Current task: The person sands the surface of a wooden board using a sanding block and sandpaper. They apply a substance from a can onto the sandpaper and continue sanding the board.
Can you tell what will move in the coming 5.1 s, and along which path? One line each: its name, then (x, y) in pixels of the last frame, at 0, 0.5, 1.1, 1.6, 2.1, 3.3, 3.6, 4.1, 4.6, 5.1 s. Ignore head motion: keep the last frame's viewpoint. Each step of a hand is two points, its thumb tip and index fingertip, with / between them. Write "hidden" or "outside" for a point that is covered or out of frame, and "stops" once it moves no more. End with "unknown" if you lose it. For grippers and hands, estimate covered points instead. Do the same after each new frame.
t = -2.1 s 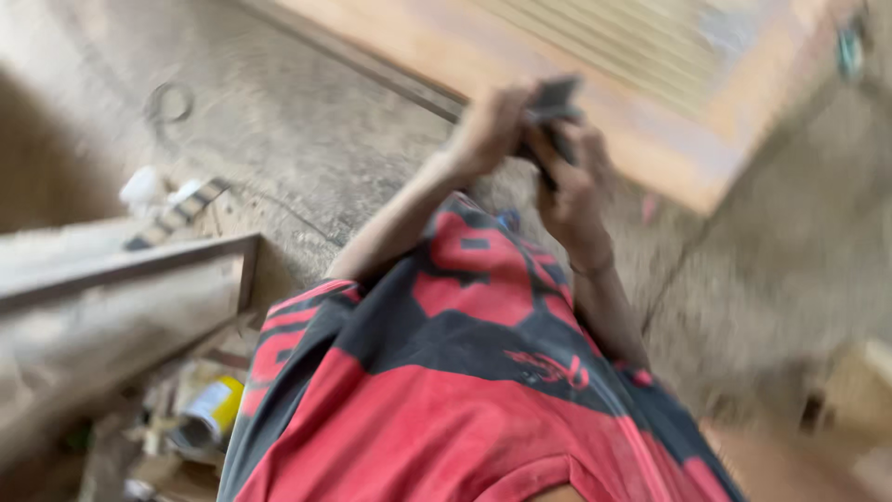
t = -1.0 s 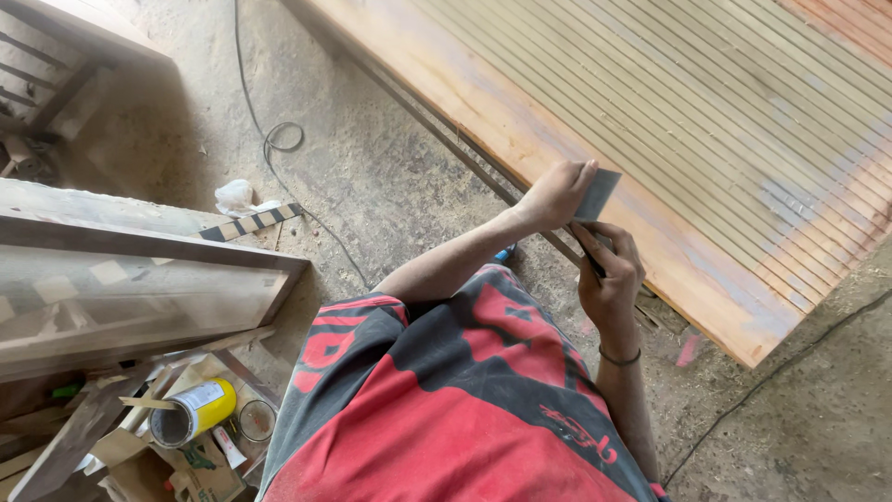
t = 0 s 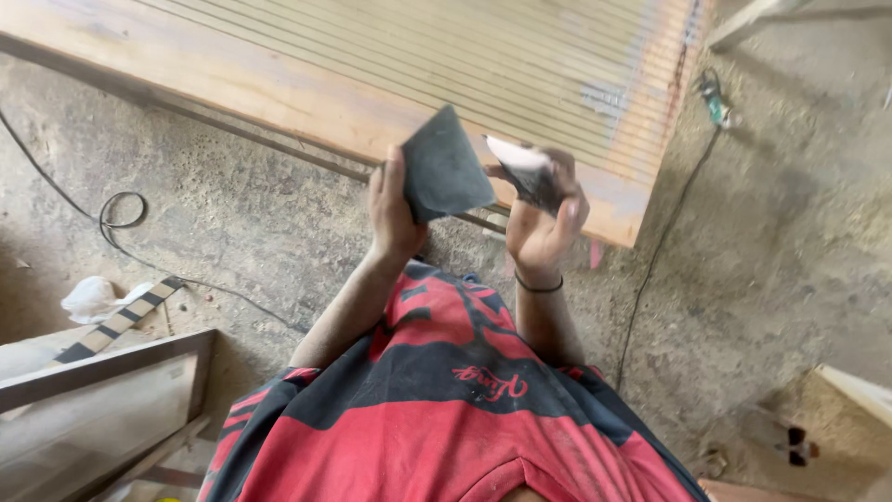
large dark metal scraper plate: (442, 167) (450, 174) (430, 141) (468, 149) (482, 141) (651, 223) (724, 162) (800, 84) (841, 84) (840, 55)
small gray metal scraper blade: (525, 173) (503, 165) (527, 152) (532, 182) (561, 182) (768, 294) (862, 182) outside outside outside
left hand: (385, 153)/(407, 149) (400, 161)/(427, 167) (375, 138)/(396, 128) (422, 138)/(446, 137) (440, 119)/(459, 113) (647, 186)/(659, 202) (707, 134)/(720, 142) (774, 79)/(774, 77) (825, 91)/(815, 90) (825, 80)/(808, 61)
right hand: (574, 205)/(552, 166) (502, 200)/(487, 170) (570, 158)/(540, 126) (558, 201)/(533, 166) (590, 165)/(566, 174) (789, 286)/(787, 281) (881, 181)/(864, 169) outside outside outside

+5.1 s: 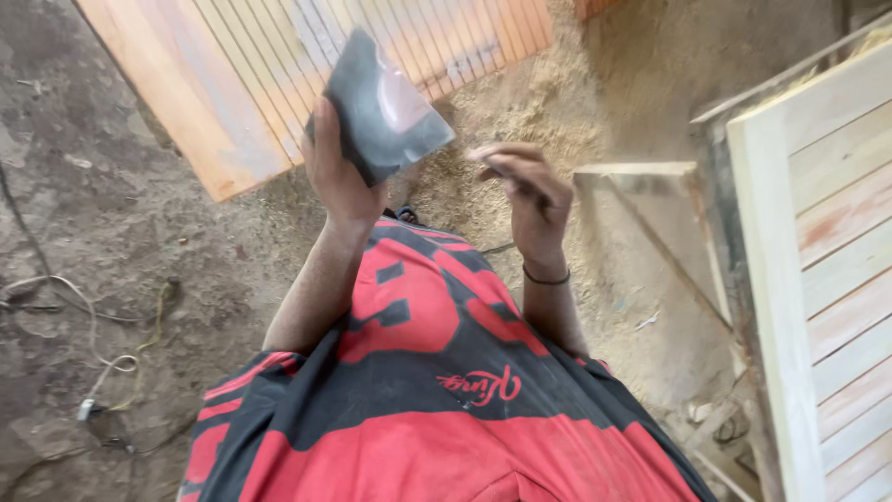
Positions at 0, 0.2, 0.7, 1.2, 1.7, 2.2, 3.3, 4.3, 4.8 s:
large dark metal scraper plate: (378, 112) (427, 126) (414, 140) (376, 74) (241, 83) (258, 111) (337, 236) (338, 228) (335, 225)
small gray metal scraper blade: (505, 169) (524, 162) (531, 147) (472, 107) (457, 92) (443, 85) (413, 75) (414, 67) (412, 61)
left hand: (321, 109)/(348, 88) (366, 112)/(393, 100) (374, 134)/(373, 108) (327, 70)/(356, 56) (201, 80)/(207, 65) (211, 105)/(221, 91) (316, 263)/(308, 239) (325, 252)/(315, 245) (327, 243)/(309, 249)
right hand: (497, 175)/(486, 155) (536, 180)/(528, 159) (524, 177)/(507, 150) (476, 138)/(457, 119) (461, 101)/(445, 88) (439, 104)/(429, 89) (436, 87)/(419, 97) (435, 79)/(421, 93) (432, 71)/(420, 86)

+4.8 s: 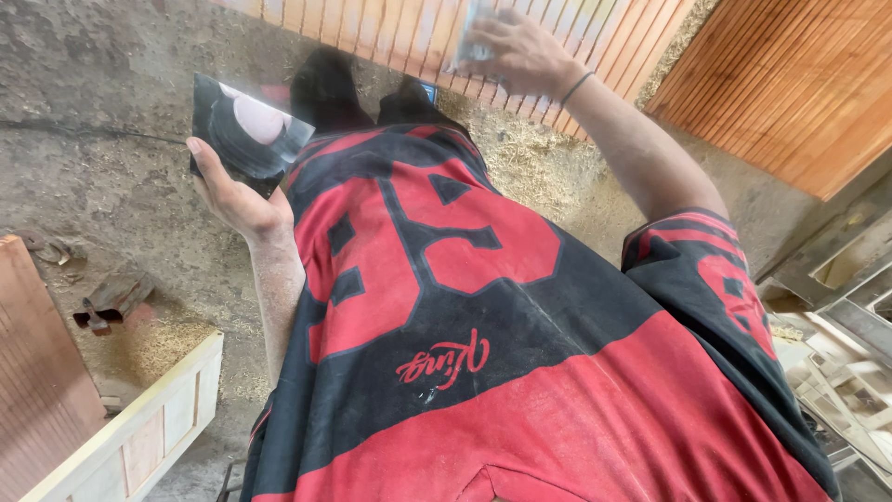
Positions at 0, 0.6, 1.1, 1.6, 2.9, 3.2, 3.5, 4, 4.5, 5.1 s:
large dark metal scraper plate: (247, 132) (255, 116) (279, 83) (407, 55) (301, 95) (292, 108) (292, 105) (305, 104) (314, 99) (323, 94)
small gray metal scraper blade: (475, 38) (481, 54) (454, 77) (457, 101) (493, 61) (488, 54) (481, 50) (497, 55) stops
left hand: (215, 153)/(197, 129) (193, 125)/(214, 101) (242, 96)/(220, 62) (333, 22)/(372, 1) (238, 92)/(250, 72) (232, 114)/(245, 92) (235, 116)/(246, 99) (246, 106)/(259, 89) (250, 95)/(262, 84) (269, 95)/(280, 75)
right hand: (484, 66)/(460, 69) (487, 78)/(470, 66) (453, 96)/(444, 83) (474, 129)/(455, 107) (497, 95)/(469, 87) (492, 91)/(463, 87) (493, 88)/(462, 84) (501, 90)/(472, 86) (511, 94)/(479, 89) (507, 94)/(478, 91)

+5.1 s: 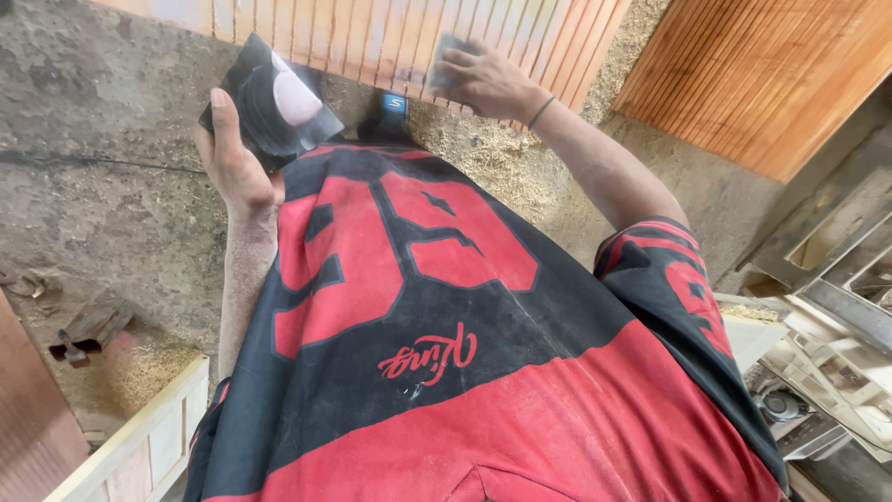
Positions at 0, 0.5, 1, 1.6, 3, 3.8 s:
large dark metal scraper plate: (275, 103) (279, 106) (287, 92) (406, 91) (288, 223) (333, 187)
small gray metal scraper blade: (450, 63) (453, 64) (464, 62) (476, 141) (474, 73) (477, 67)
left hand: (218, 105)/(231, 87) (223, 117)/(231, 94) (221, 79)/(245, 58) (378, 119)/(352, 65) (261, 270)/(246, 231) (293, 225)/(294, 180)
right hand: (464, 97)/(435, 96) (465, 97)/(434, 97) (469, 87)/(434, 83) (492, 179)/(474, 162) (489, 103)/(460, 96) (491, 98)/(458, 95)

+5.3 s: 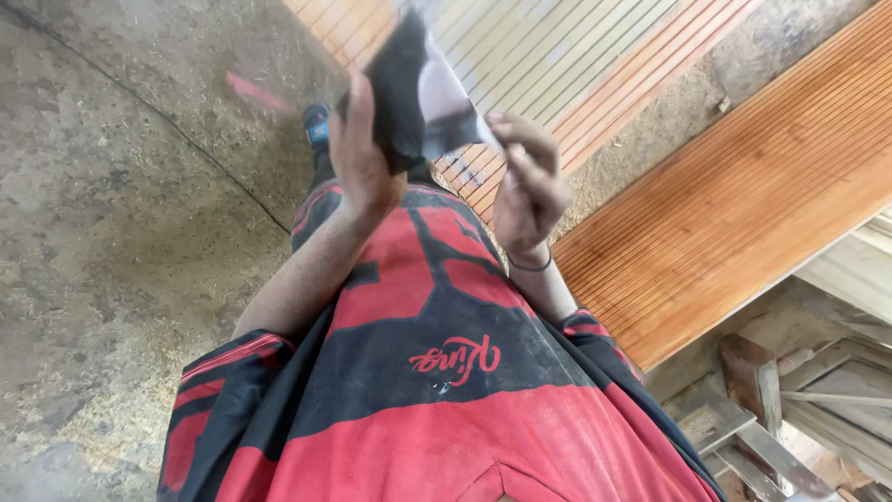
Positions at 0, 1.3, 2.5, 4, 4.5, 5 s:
large dark metal scraper plate: (420, 95) (299, 88) (320, 101) (334, 109) (338, 112) (345, 111)
small gray metal scraper blade: (492, 137) (448, 149) (454, 147) (457, 155) (460, 152) (467, 158)
left hand: (384, 115)/(351, 73) (263, 105)/(242, 77) (267, 112)/(264, 94) (300, 121)/(277, 93) (316, 131)/(282, 97) (324, 131)/(288, 95)
right hand: (505, 168)/(502, 154) (454, 155)/(444, 137) (446, 174)/(433, 150) (457, 180)/(442, 158) (464, 177)/(445, 159) (468, 179)/(446, 161)

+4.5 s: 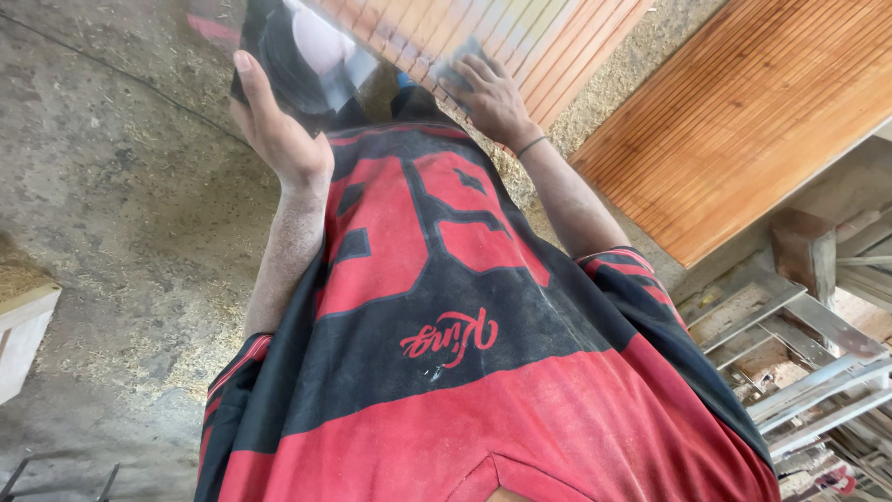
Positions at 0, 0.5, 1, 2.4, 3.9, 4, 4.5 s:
large dark metal scraper plate: (305, 56) (312, 54) (306, 50) (378, 58) (335, 66) (334, 73) (331, 84)
small gray metal scraper blade: (459, 68) (469, 73) (457, 71) (435, 64) (487, 87) (485, 81) (480, 77)
left hand: (287, 86)/(237, 53) (295, 85)/(242, 49) (265, 77)/(234, 50) (317, 45)/(329, 14) (283, 72)/(291, 45) (280, 82)/(280, 54) (277, 86)/(293, 67)
right hand: (469, 98)/(443, 80) (474, 100)/(445, 82) (457, 100)/(437, 77) (466, 99)/(441, 75) (482, 109)/(470, 98) (479, 109)/(462, 97) (474, 104)/(454, 93)

